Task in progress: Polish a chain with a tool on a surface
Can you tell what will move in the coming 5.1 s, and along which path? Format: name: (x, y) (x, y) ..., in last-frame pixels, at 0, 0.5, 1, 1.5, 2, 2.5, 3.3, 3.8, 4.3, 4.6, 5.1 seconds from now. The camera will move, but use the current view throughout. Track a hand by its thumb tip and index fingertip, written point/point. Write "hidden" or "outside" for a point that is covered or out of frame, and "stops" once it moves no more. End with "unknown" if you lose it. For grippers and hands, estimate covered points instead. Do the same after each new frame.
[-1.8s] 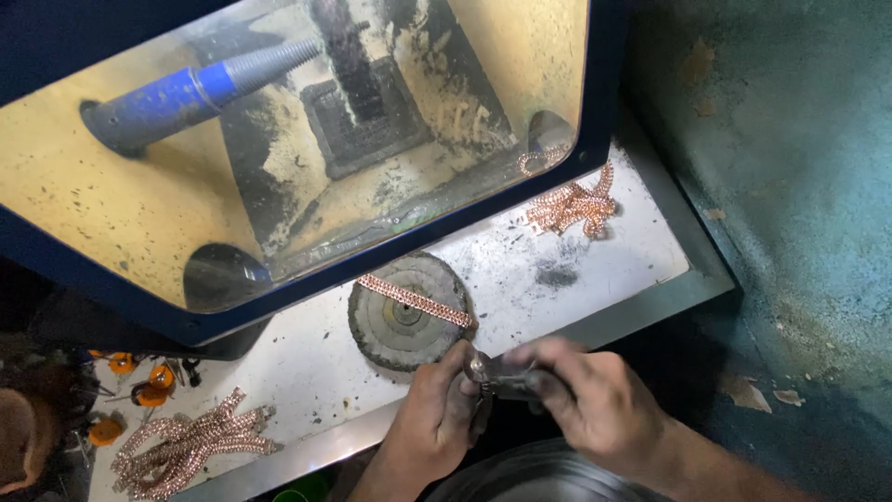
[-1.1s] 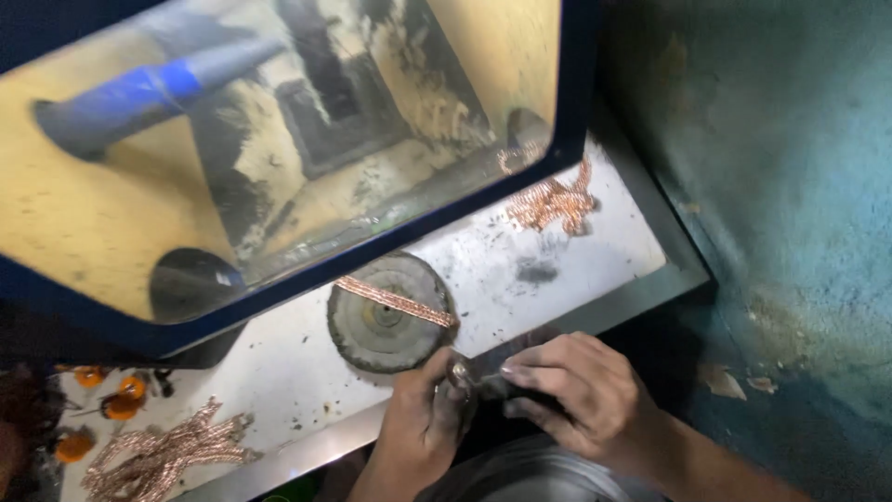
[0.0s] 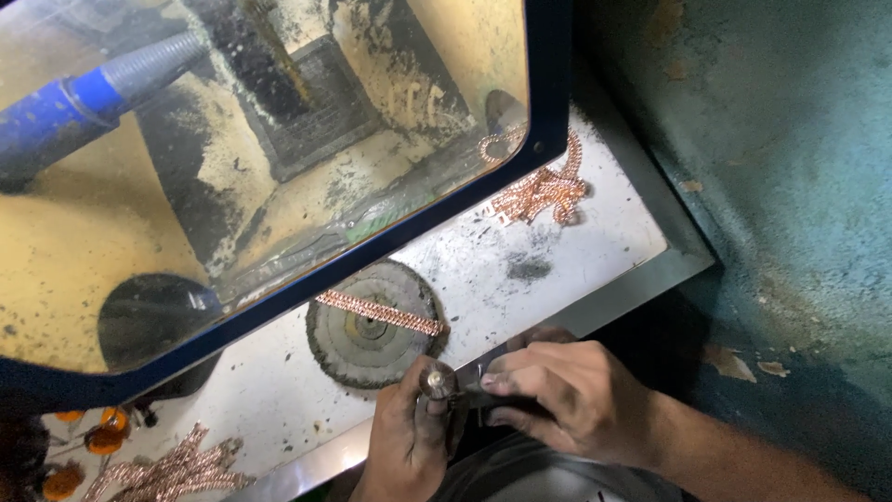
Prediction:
gray rotary polishing handpiece: (438, 402) (433, 392) (431, 378) (367, 421) (506, 322) (480, 260) (492, 262) (507, 284) (509, 254) (513, 263) (517, 265)
black-handled chuck key: (502, 395) (499, 385) (483, 346) (574, 239) (581, 223) stops
left hand: (434, 399)/(453, 406) (432, 383)/(453, 379) (424, 368)/(449, 355) (372, 387)/(386, 388) (429, 433)/(421, 375) (423, 325)/(398, 269) (418, 338)/(391, 306) (426, 340)/(402, 330) (435, 349)/(410, 337) (427, 342)/(415, 336) (433, 355)/(419, 348)
right hand: (492, 420)/(497, 384) (482, 410)/(486, 383) (475, 394)/(480, 365) (538, 299)/(550, 267) (515, 343)/(511, 289) (473, 275)/(470, 227) (485, 277)/(484, 224) (502, 307)/(503, 248) (511, 274)/(513, 225) (517, 280)/(516, 224) (511, 276)/(523, 223)

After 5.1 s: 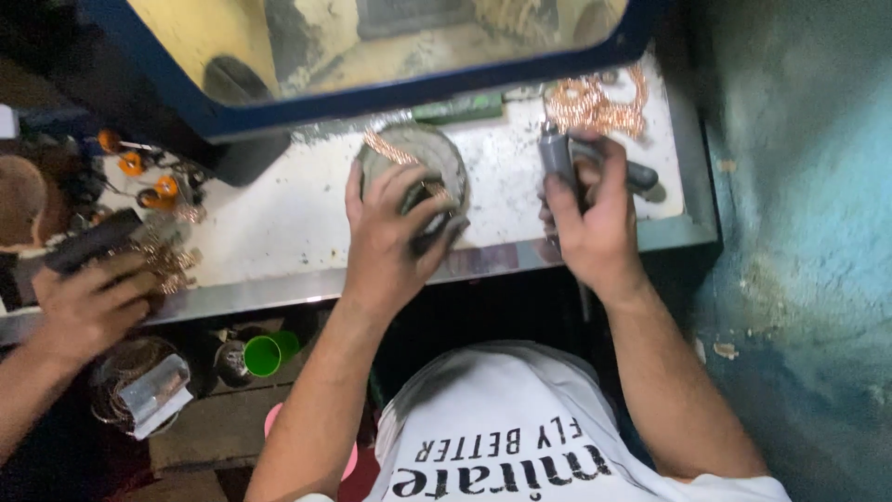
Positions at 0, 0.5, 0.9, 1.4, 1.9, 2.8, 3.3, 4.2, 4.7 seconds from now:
gray rotary polishing handpiece: (559, 170) (526, 237) (513, 237) (508, 246) (502, 244) (501, 245) (507, 234) (499, 240) (497, 235)
rose-gold chain bracelet: (413, 169) (418, 172) (422, 177) (422, 177) (423, 178) (427, 180) stops
left hand: (459, 222)/(451, 210) (460, 212)/(438, 190) (454, 215)/(444, 186) (458, 220)/(443, 188) (453, 224)/(441, 186) stops
right hand: (550, 176)/(579, 136) (515, 247)/(531, 215) (504, 247)/(509, 224) (503, 258)/(504, 228) (498, 254)/(496, 225) (496, 259)/(493, 226) (495, 246)/(513, 222) (491, 251)/(495, 224) (486, 245)/(488, 215)

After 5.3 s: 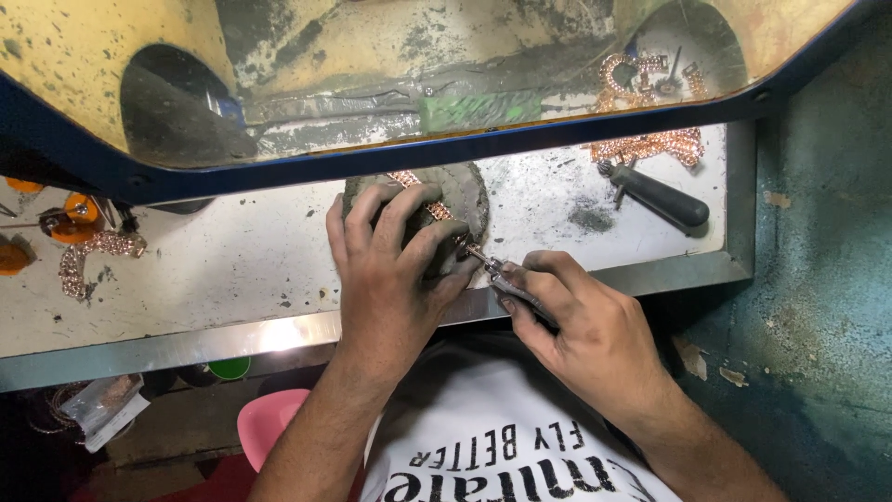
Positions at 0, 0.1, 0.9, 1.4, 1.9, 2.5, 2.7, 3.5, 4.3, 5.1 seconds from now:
gray rotary polishing handpiece: (523, 296) (527, 294) (538, 289) (526, 291) (525, 291) (522, 287) (521, 289) (568, 211) (567, 184) (531, 294)
right hand: (510, 298)/(509, 269) (512, 303)/(513, 269) (516, 296)/(533, 270) (515, 297)/(517, 271) (512, 296)/(514, 271) (512, 293)/(512, 267) (511, 294)/(510, 266) (558, 215)/(568, 190) (541, 182)/(569, 152) (515, 301)/(526, 273)

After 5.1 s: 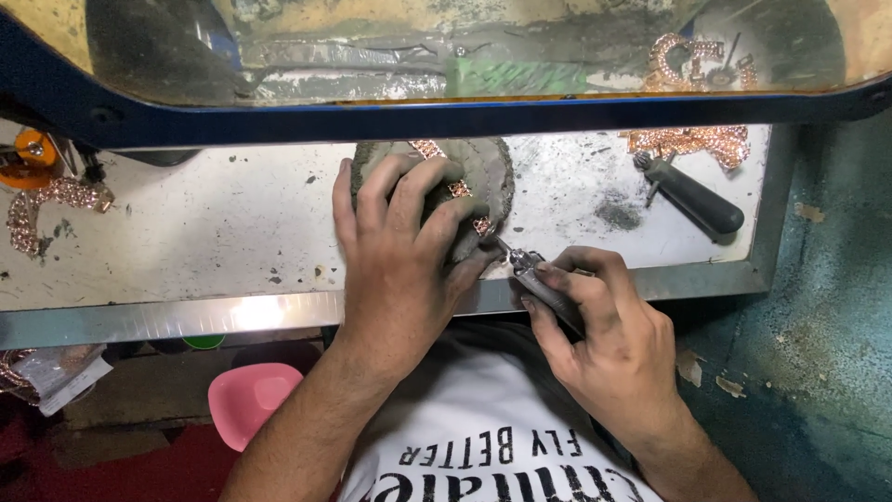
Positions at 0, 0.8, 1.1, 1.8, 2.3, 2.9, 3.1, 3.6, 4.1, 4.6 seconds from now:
gray rotary polishing handpiece: (552, 293) (558, 288) (548, 290) (545, 290) (604, 182) (553, 292) (550, 294) stops
left hand: (491, 261)/(473, 206) (486, 252)/(474, 207) (497, 253)/(475, 204) (496, 253)/(475, 207) (510, 263)/(474, 218) (484, 250)/(473, 208) (485, 247)/(470, 208) (489, 247)/(470, 208) stops
right hand: (531, 299)/(551, 271) (530, 295)/(561, 270) (522, 295)/(548, 265) (524, 294)/(546, 266) (576, 179)/(611, 142) (537, 304)/(559, 272) (538, 302)/(555, 272) (535, 302)/(547, 274) (528, 300)/(547, 267) (526, 300)/(544, 267)

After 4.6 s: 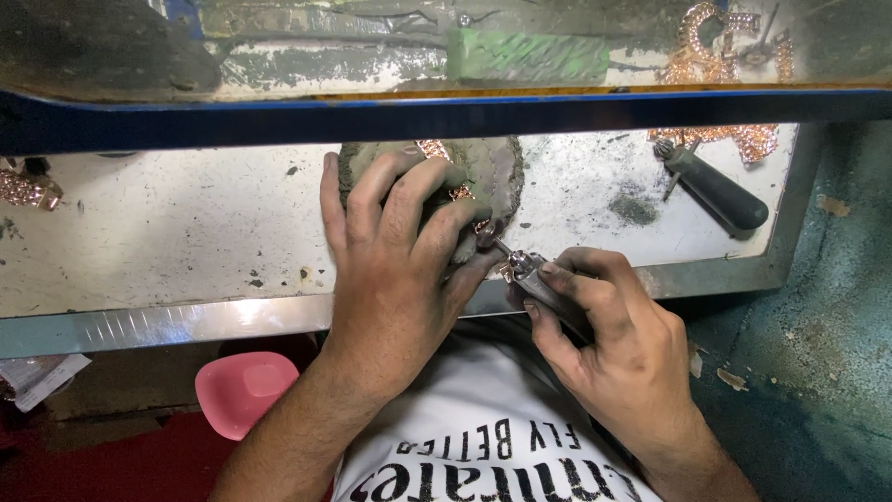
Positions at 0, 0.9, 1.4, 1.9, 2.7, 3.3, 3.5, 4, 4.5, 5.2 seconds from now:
gray rotary polishing handpiece: (555, 297) (672, 162) (564, 298) (560, 300) (554, 295) (553, 298) (577, 282) (689, 168) (558, 299) (552, 299)
left hand: (500, 251)/(476, 209) (508, 263)/(476, 213) (490, 253)/(473, 207) (489, 254)/(471, 207) (497, 253)/(475, 204) (496, 253)/(475, 208) (493, 253)/(474, 212) (505, 267)/(469, 229) (483, 259)/(469, 213) (484, 252)/(471, 213)
right hand: (532, 305)/(554, 273) (639, 145)/(706, 166) (542, 309)/(566, 276) (536, 308)/(559, 280) (528, 302)/(552, 276) (527, 304)/(551, 278) (556, 296)/(579, 266) (670, 156)/(707, 133) (533, 311)/(560, 279) (532, 307)/(551, 279)

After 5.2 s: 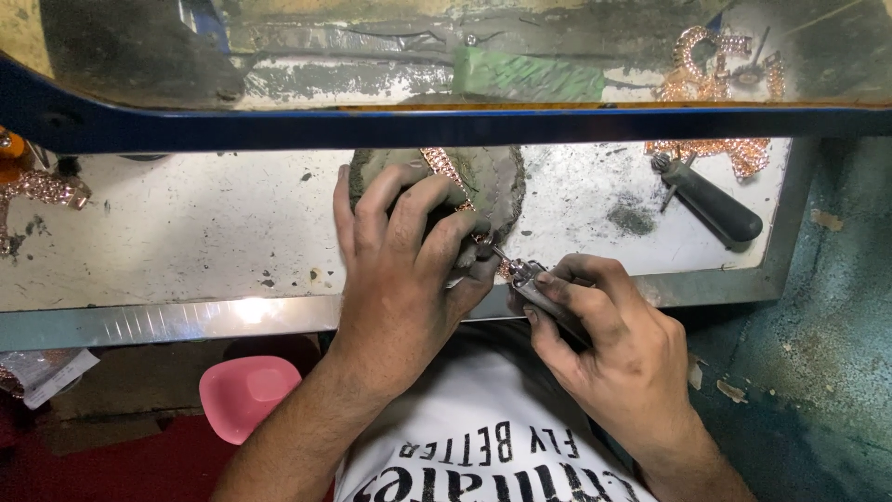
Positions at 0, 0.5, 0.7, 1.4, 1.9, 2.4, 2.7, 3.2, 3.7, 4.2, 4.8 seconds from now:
gray rotary polishing handpiece: (552, 303) (550, 297) (551, 296) (588, 277) (678, 186) (556, 309) (553, 308) (560, 306) (552, 305) (552, 306) (636, 185)
left hand: (487, 257)/(475, 218) (493, 256)/(474, 216) (493, 256)/(473, 214) (497, 252)/(475, 220) (511, 265)/(479, 226) (490, 263)/(474, 216) (491, 263)/(474, 214) (487, 257)/(471, 215) (494, 260)/(474, 213) (495, 260)/(472, 215) (512, 271)/(478, 223)
right hand: (533, 310)/(551, 283) (529, 307)/(551, 276) (529, 305)/(551, 274) (569, 289)/(590, 252) (664, 184)/(695, 149) (539, 318)/(565, 293) (537, 315)/(556, 286) (535, 316)/(566, 285) (530, 310)/(552, 280) (532, 310)/(551, 280) (612, 181)/(650, 149)

